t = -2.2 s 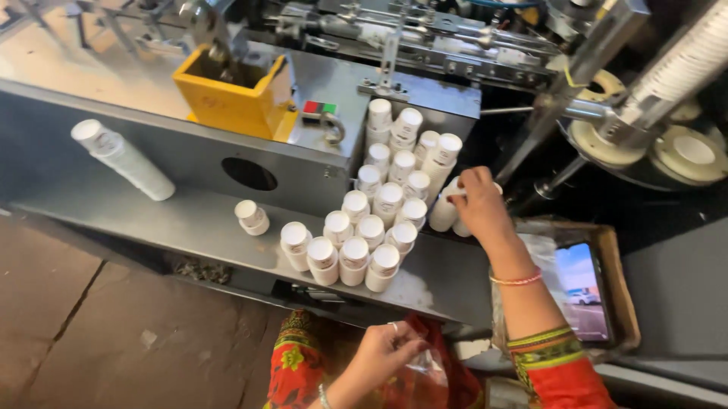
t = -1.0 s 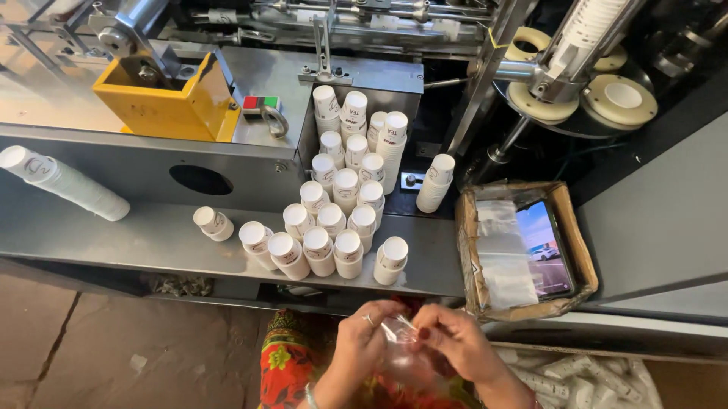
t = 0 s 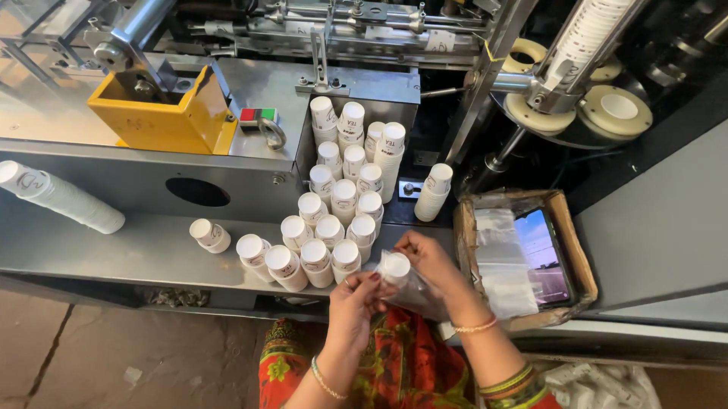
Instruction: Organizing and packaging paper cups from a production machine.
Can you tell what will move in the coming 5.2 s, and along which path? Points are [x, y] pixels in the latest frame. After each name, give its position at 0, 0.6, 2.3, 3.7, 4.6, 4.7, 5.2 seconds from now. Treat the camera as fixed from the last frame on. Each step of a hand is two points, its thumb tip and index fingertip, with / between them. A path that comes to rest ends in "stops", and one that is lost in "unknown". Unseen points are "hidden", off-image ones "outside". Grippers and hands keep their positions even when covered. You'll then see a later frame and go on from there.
short paper cup stack: [391, 275] [403, 339] hidden hidden hidden hidden hidden
short paper cup stack: [433, 192] [433, 192] [433, 192] [421, 194] [366, 261] [366, 261] [370, 269]
clear plastic sleeve: [412, 293] [405, 342] hidden hidden hidden hidden hidden
clear plastic sleeve: hidden hidden hidden [385, 370] [389, 348] stops
left hand: [375, 276]/[378, 277] [375, 305]/[377, 299] outside/[434, 389] [388, 333]/[379, 338] [380, 350]/[379, 342] [371, 345]/[374, 339] [370, 339]/[372, 334]
right hand: [396, 250]/[395, 251] [400, 290]/[399, 290] [490, 248]/[485, 237] [423, 187]/[439, 177] [388, 271]/[395, 263] [392, 265]/[400, 257] [388, 267]/[387, 260]

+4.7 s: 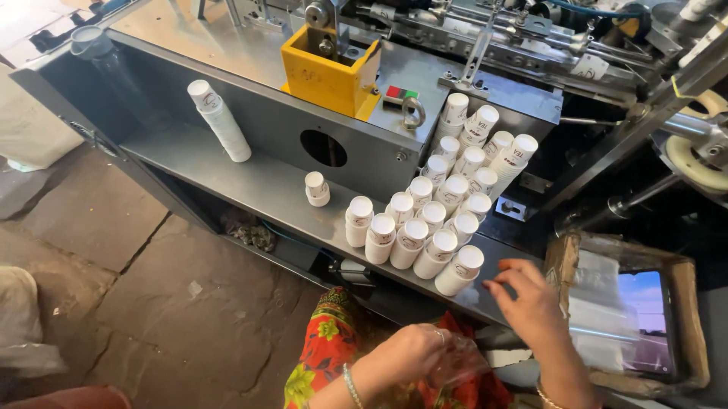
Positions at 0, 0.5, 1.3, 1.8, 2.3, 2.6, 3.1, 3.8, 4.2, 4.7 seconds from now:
short paper cup stack: [458, 272] [460, 280] [467, 278] [456, 274] [461, 272] [461, 272] [461, 272] [453, 353] [487, 366] hidden
clear plastic sleeve: [458, 361] [455, 361] [450, 354] [458, 362] [460, 359] [475, 362] [497, 318] [454, 346] [498, 352] hidden
left hand: [443, 353]/[447, 349] [441, 347]/[444, 343] [444, 345]/[445, 341] [442, 357]/[440, 354] [454, 342]/[469, 320] [445, 332]/[451, 336] [453, 304]/[460, 304] [456, 294]/[459, 289] [484, 380]/[482, 353] [398, 283]/[400, 278]
right hand: [486, 285]/[496, 279] [485, 285]/[485, 277] [539, 153]/[549, 144] [479, 286]/[478, 279] [461, 349]/[466, 336] [485, 339]/[475, 343] [495, 278]/[492, 273] [471, 303]/[470, 298] [512, 324]/[514, 319] unknown

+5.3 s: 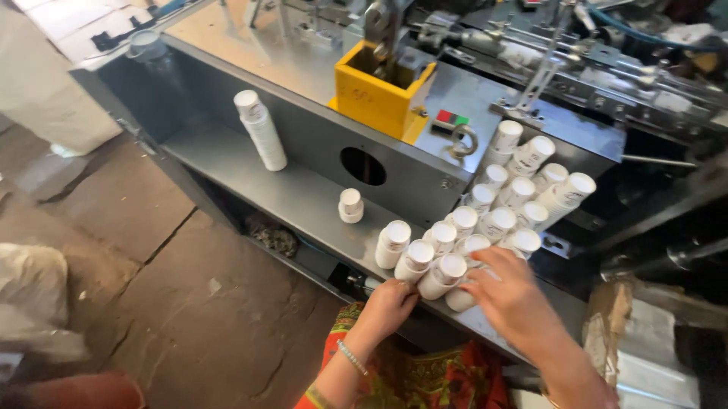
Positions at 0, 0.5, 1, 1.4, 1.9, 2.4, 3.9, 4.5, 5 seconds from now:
short paper cup stack: [468, 292] [482, 283] [482, 283] [482, 283] [482, 283] [482, 283] outside hidden hidden
clear plastic sleeve: hidden [655, 322] [635, 372] [563, 392] [538, 405] [504, 308] outside hidden hidden
clear plastic sleeve: hidden hidden hidden hidden hidden hidden hidden [651, 324] [552, 399]
left hand: [417, 297]/[416, 293] [453, 336]/[455, 331] [533, 353]/[529, 348] [535, 356]/[534, 360] [511, 368]/[499, 373] [473, 298]/[476, 294] outside/[536, 398] [497, 364]/[498, 366] [522, 345]/[525, 348]
right hand: [474, 289]/[474, 273] [636, 342]/[632, 329] [665, 379]/[661, 376] [605, 404]/[572, 389] [532, 359]/[531, 368] [509, 280]/[509, 278] outside [626, 335]/[624, 325] [564, 389]/[567, 386]

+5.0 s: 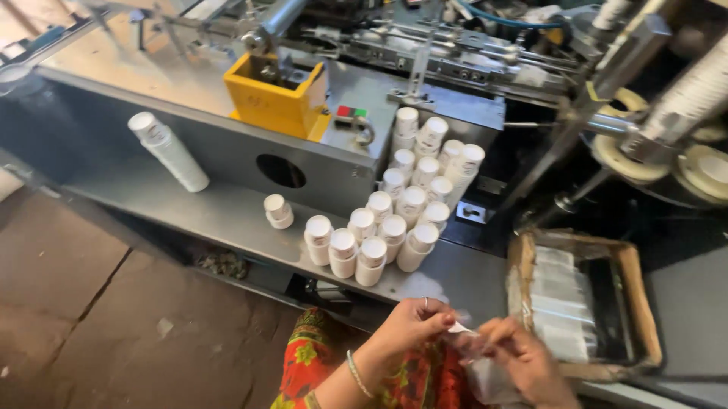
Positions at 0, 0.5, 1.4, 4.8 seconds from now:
short paper cup stack: [417, 247] [417, 247] [404, 265] hidden
clear plastic sleeve: [480, 361] [412, 324] [396, 344] hidden
left hand: [448, 318]/[453, 320] [374, 292]/[380, 297] [392, 315]/[388, 319] [449, 298]/[439, 300]
right hand: [488, 349]/[490, 347] [415, 316]/[415, 314] [408, 264]/[424, 252] outside

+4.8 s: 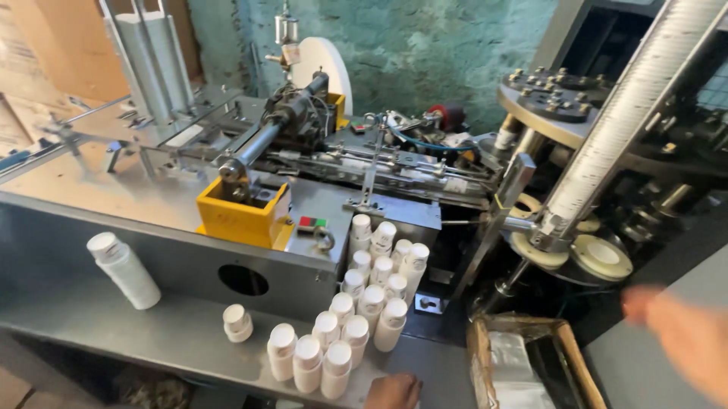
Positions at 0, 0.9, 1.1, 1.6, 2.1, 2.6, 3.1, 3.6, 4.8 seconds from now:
long paper cup stack: [637, 85] [618, 164] [614, 181] [417, 400] [421, 373] [404, 365] [406, 367] [431, 359] [373, 390]
left hand: [420, 384]/[411, 389] [418, 380]/[411, 383] [414, 371]/[409, 379] [333, 386]/[328, 366] outside/[376, 384] [361, 408]/outside [367, 403]/outside [382, 393]/outside [371, 408]/outside

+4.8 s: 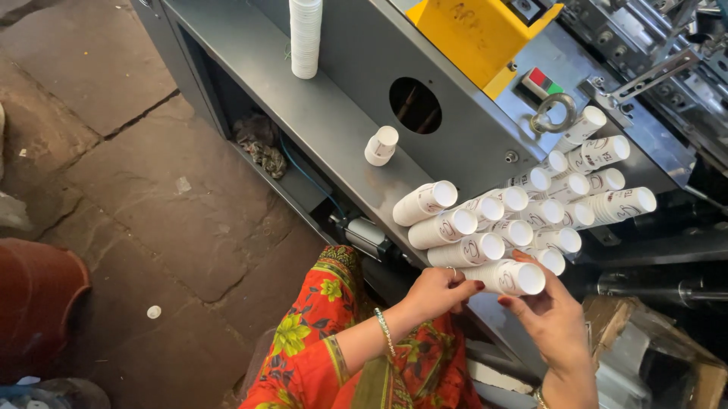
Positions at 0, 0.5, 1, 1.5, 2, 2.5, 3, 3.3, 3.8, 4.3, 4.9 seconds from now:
tall paper cup stack: [615, 206] [615, 206] [624, 185] [592, 281] [587, 324] [564, 326] [548, 303] [548, 307] [578, 322] [518, 303] [571, 278]
medium paper cup stack: [604, 182] [604, 182] [604, 182] [604, 182] [604, 182] [604, 182] [604, 182] [604, 182] [604, 182] [604, 182] [574, 308]
right hand: [505, 296]/[521, 261] [581, 289]/[614, 255] [629, 178]/[657, 171] [603, 281]/[635, 267] [572, 329]/[624, 326] [544, 343]/[563, 310] [522, 317]/[546, 287] [519, 320]/[542, 289] [553, 335]/[579, 296] [620, 181]/[672, 164] [590, 326]/[613, 306]

